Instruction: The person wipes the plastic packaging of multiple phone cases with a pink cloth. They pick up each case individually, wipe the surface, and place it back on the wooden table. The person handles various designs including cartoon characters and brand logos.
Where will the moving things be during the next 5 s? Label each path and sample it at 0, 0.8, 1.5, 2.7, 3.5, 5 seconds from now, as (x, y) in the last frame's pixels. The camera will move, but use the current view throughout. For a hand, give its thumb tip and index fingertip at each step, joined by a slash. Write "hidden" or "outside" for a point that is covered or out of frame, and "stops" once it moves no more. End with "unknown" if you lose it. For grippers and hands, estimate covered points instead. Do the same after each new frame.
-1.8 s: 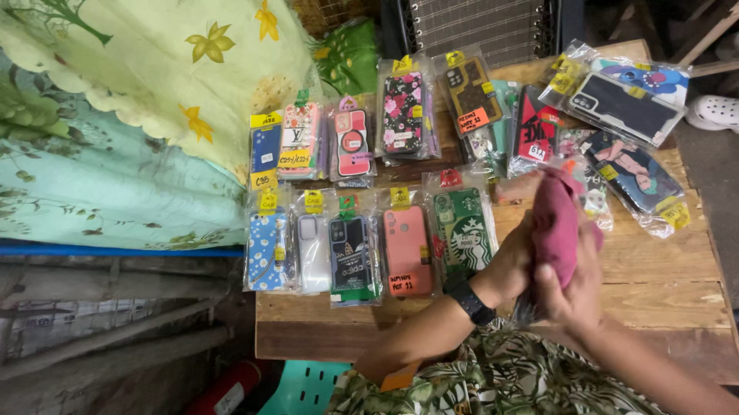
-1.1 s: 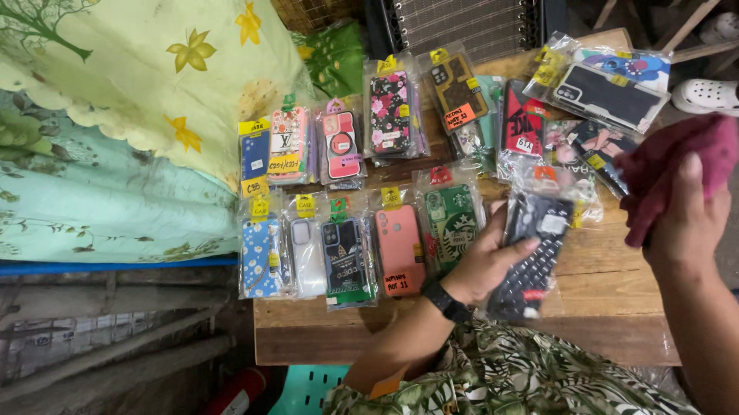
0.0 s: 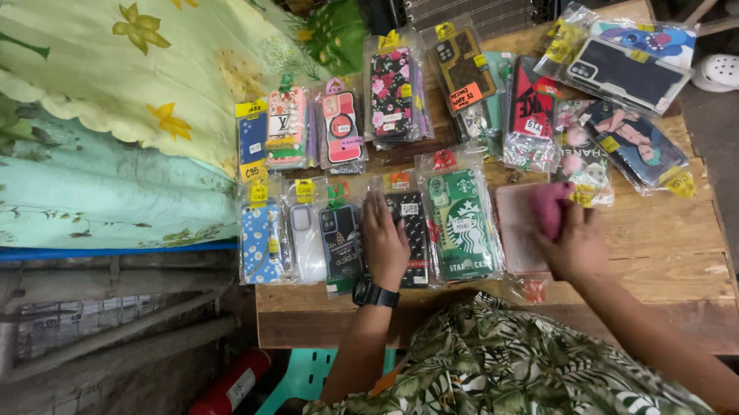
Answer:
pink cloth: (550, 207) (572, 247) (575, 131) (576, 177) (617, 179) (534, 225)
pink monogram phone case: (523, 228) (536, 218) (523, 227) (509, 212) (401, 231) (402, 224)
black and gold phone case: (464, 73) (464, 73) (464, 73) (464, 73) (464, 73) (500, 63)
left hand: (400, 219)/(376, 190) (456, 199)/(518, 192) (477, 222)/(522, 186) (501, 249)/(476, 199) (405, 243)/(376, 219) (427, 248)/(422, 222)
right hand: (528, 231)/(568, 198) (568, 226)/(580, 232) (552, 151)/(555, 130) (558, 161)/(556, 155) (592, 190)/(607, 183) (510, 133)/(507, 137)

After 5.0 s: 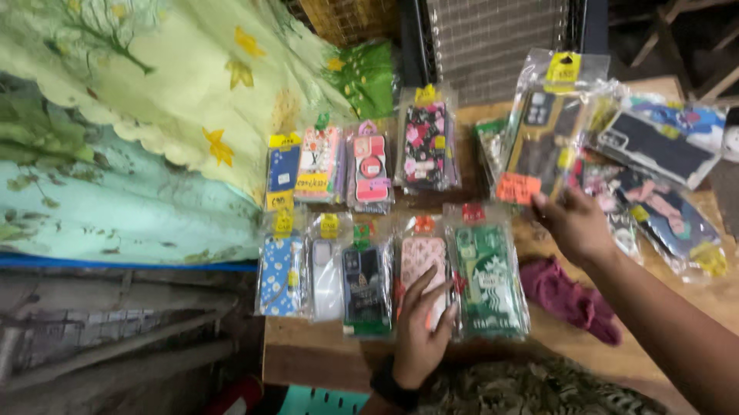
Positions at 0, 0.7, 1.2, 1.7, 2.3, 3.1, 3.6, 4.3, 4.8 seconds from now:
pink cloth: (568, 299) (558, 294) (626, 321) (647, 322) (638, 362) (611, 346) (569, 329) (613, 353) (602, 304)
black and gold phone case: (543, 141) (508, 292) (580, 278) (610, 270) (592, 322) (543, 315) (471, 295) (585, 303) (567, 306)
left hand: (455, 308)/(450, 280) (491, 298)/(499, 280) (581, 304)/(580, 254) (591, 274)/(603, 251) (565, 294)/(547, 269) (540, 316)/(530, 293) (475, 302)/(467, 282) (508, 329)/(496, 294) (490, 319)/(483, 299)
right hand: (539, 197)/(535, 200) (563, 317)/(547, 286) (588, 305)/(604, 237) (609, 328)/(625, 272) (597, 325)/(594, 260) (595, 337)/(592, 305) (577, 306)/(565, 302) (585, 356)/(591, 338) (584, 297)/(593, 288)

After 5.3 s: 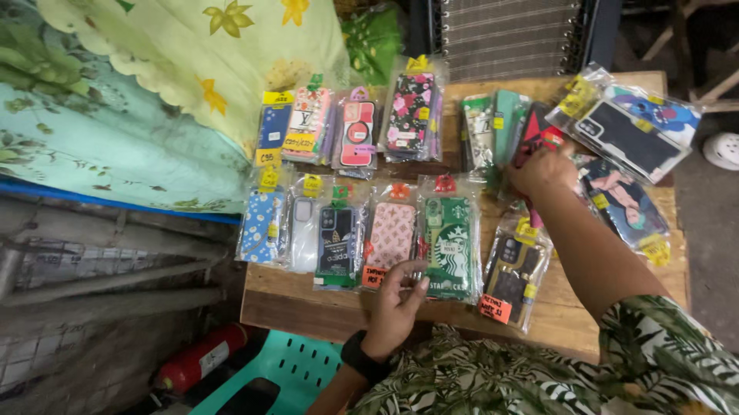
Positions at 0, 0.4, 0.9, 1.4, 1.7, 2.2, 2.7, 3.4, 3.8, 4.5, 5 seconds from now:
pink cloth: (529, 173) (542, 191) (583, 206) (629, 244) (655, 233) (517, 203) (509, 191) (561, 204) (603, 211) (585, 182) (491, 164)
red and black Nike phone case: (537, 138) (533, 146) (546, 158) (532, 209) (508, 260) (499, 242) (501, 281) (523, 220) (554, 219) hidden hidden
lavender checkered phone case: hidden hidden hidden hidden hidden hidden hidden (474, 209) (452, 216) (474, 214) (481, 217)
left hand: (427, 282)/(428, 266) (427, 278)/(427, 263) (457, 269)/(458, 253) (458, 197)/(505, 220) (495, 239)/(499, 205) (489, 240)/(484, 207) (498, 270)/(499, 236) (505, 252)/(504, 214) (452, 224)/(458, 202) (458, 212)/(473, 205) (473, 229)/(494, 223)
right hand: (497, 167)/(550, 157) (522, 171)/(550, 157) (570, 178)/(579, 175) (600, 231)/(610, 226) (620, 259)/(631, 220) (521, 208)/(518, 191) (486, 243)/(484, 217) (536, 208)/(577, 164) (582, 210)/(618, 166) (566, 193)/(580, 169) (480, 198)/(488, 148)

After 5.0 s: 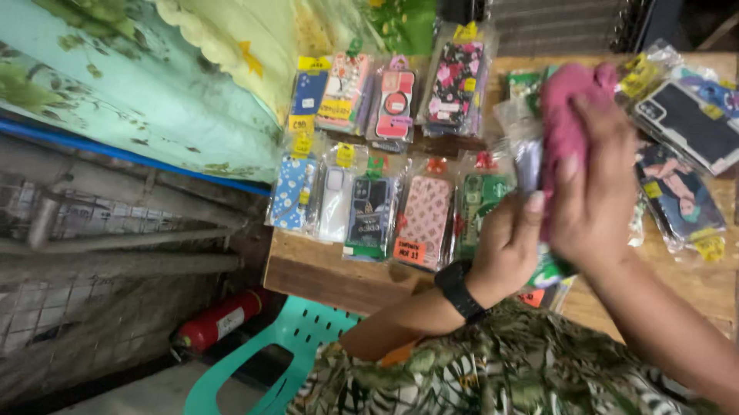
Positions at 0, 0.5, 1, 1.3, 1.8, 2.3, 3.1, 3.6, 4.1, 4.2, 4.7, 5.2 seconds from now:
pink cloth: (568, 127) (500, 213) (617, 220) (671, 217) (594, 129) (575, 128) (652, 176) (599, 120) (639, 113) (617, 144) (625, 192) (648, 192)
lavender checkered phone case: (535, 190) (378, 201) (376, 219) (372, 213) (375, 213) (375, 213) (375, 213) (375, 213) (375, 213) (375, 213) (375, 213) hidden
plain green phone case: (566, 103) (566, 103) (566, 103) (566, 103) (566, 103) (567, 90) (534, 159) (592, 212) (585, 199) (576, 211) (516, 219) (363, 214)
left hand: (529, 201)/(548, 198) (369, 199)/(363, 179) (362, 205)/(348, 182) (360, 200)/(348, 181) (351, 189)/(339, 173) (367, 183)/(359, 160) (481, 181)/(503, 157) (531, 228)/(564, 158) (516, 234)/(554, 179) (509, 240)/(545, 189) (495, 234)/(481, 206) (361, 219)/(341, 202)
right hand: (554, 163)/(564, 111) (509, 244)/(501, 222) (619, 230)/(628, 202) (668, 221)/(682, 202) (585, 133)/(590, 117) (556, 147)/(587, 113) (604, 213)/(644, 159) (583, 159)/(595, 97) (637, 141)/(654, 95) (642, 151)/(627, 115) (619, 174)/(636, 170) (657, 175)/(677, 166)

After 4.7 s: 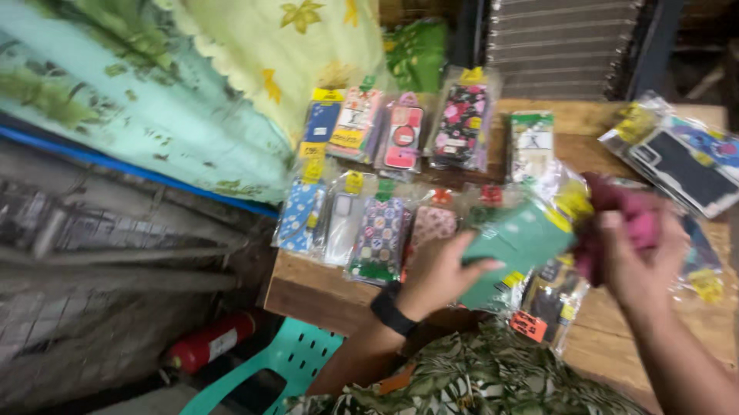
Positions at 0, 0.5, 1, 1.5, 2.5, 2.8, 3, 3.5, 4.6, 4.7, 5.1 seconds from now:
pink cloth: (618, 225) (640, 224) (568, 146) (546, 137) (503, 256) (539, 233) (612, 196) (550, 175) (619, 192) (563, 220) (592, 223)
plain green phone case: (514, 248) (366, 235) (373, 237) stops
white LV phone case: (531, 148) (531, 148) (531, 148) (526, 132) (458, 295) (492, 262) (487, 232) (537, 269) (509, 215) (506, 197) (527, 209)
black Good phone case: hidden hidden hidden hidden hidden hidden hidden (511, 246) (459, 207) (461, 204) (469, 209)
left hand: (494, 261)/(481, 233) (363, 240)/(344, 223) (366, 235)/(342, 215) (358, 219)/(341, 197) (458, 238)/(482, 245) (464, 271)/(485, 266) (476, 262)/(492, 232) (536, 304)/(548, 280) (515, 253)/(518, 219) (516, 245)/(517, 211) (487, 226)/(489, 206)
right hand: (612, 209)/(628, 205) (648, 209)/(667, 201) (544, 160)/(584, 132) (504, 167)/(545, 125) (544, 305)/(496, 283) (560, 260)/(545, 249) (581, 240)/(601, 200) (554, 200)/(559, 171) (664, 201)/(633, 169) (550, 248)/(590, 192) (556, 234)/(595, 186)

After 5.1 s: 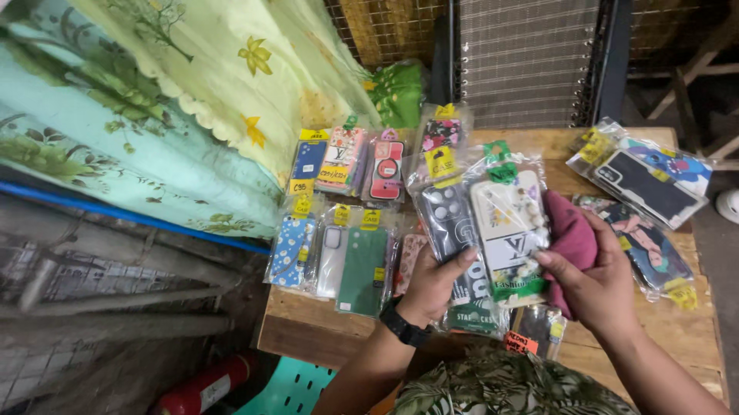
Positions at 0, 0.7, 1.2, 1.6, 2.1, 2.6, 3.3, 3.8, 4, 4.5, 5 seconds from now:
pink cloth: (570, 244) (519, 258) (452, 287) (446, 279) (427, 235) (528, 233) (498, 281) (611, 242) (645, 245) (694, 146) (627, 155)
white LV phone case: (509, 234) (475, 251) (420, 272) stops
black Good phone case: (455, 236) (335, 235) (347, 266) (363, 251) (450, 213) (446, 265) (445, 254) (376, 156) (381, 162) (395, 152) (392, 149)
black phone case with white trim: (647, 189) (647, 189) (647, 189) (647, 189) (647, 189) (647, 189) (647, 189) (647, 189) (647, 189) (644, 177) (626, 174)
left hand: (473, 251)/(474, 233) (330, 238)/(327, 225) (333, 264)/(335, 255) (351, 258)/(351, 241) (457, 283)/(454, 253) (438, 272)/(444, 248) (445, 256)/(433, 230) (368, 179)/(352, 153) (373, 174)/(360, 154) (397, 172)/(390, 152) (410, 218)/(408, 196)
right hand: (538, 256)/(569, 210) (501, 267)/(513, 237) (437, 296)/(454, 256) (450, 304)/(443, 253) (435, 286)/(434, 238) (552, 212)/(515, 221) (494, 278)/(500, 264) (598, 241)/(614, 230) (639, 244)/(666, 243) (668, 174)/(707, 141) (597, 196)/(645, 136)

